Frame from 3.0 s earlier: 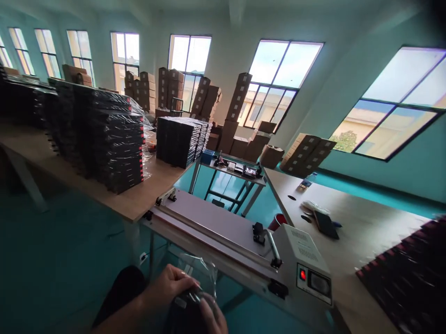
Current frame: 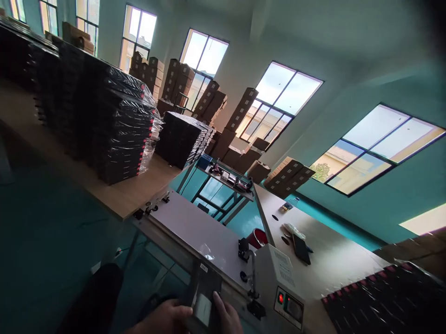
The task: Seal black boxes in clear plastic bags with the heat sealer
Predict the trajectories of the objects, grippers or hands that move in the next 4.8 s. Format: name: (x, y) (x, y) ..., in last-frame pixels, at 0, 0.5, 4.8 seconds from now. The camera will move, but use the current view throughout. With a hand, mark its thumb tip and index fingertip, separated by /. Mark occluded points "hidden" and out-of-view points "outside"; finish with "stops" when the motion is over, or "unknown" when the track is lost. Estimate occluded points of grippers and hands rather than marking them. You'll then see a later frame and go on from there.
black box in clear plastic bag: (205, 299) (204, 296) outside
left hand: (195, 308)/(198, 309) (195, 310)/(199, 309) (177, 285)/(179, 271)

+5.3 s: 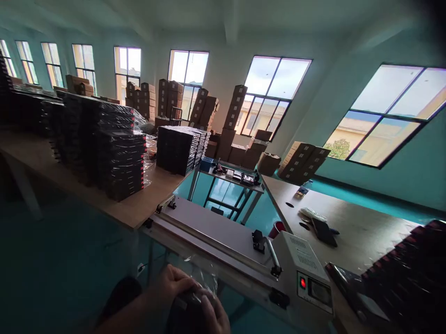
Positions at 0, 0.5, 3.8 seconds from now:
black box in clear plastic bag: (188, 314) (188, 308) (216, 285)
left hand: (199, 281)/(197, 296) (190, 252)/(191, 266) (204, 300)/(213, 307)
right hand: (204, 294)/(197, 291) (196, 304)/(196, 279) (234, 255)/(237, 254)

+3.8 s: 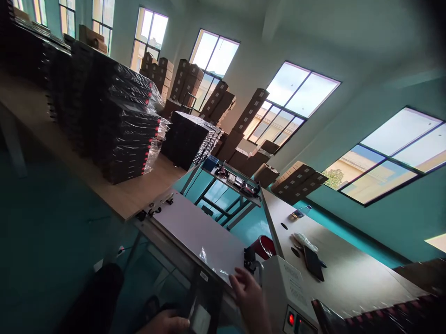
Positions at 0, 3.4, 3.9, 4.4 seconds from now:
black box in clear plastic bag: (203, 304) hidden hidden outside
black box in clear plastic bag: (136, 116) (126, 110) (163, 216) outside
left hand: (189, 321)/(196, 326) (131, 121)/(136, 90) (169, 246)/(179, 239) (172, 289)/(171, 302)

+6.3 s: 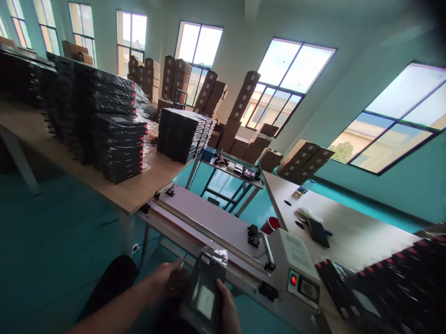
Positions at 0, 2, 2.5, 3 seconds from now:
black box in clear plastic bag: (204, 293) (213, 288) (210, 285) (212, 284)
left hand: (183, 253)/(185, 271) (189, 250)/(189, 268) (193, 276)/(198, 293) (200, 288)/(203, 293)
right hand: (219, 277)/(212, 281) (226, 276)/(220, 276) (221, 270)/(215, 274) (224, 272)/(224, 282)

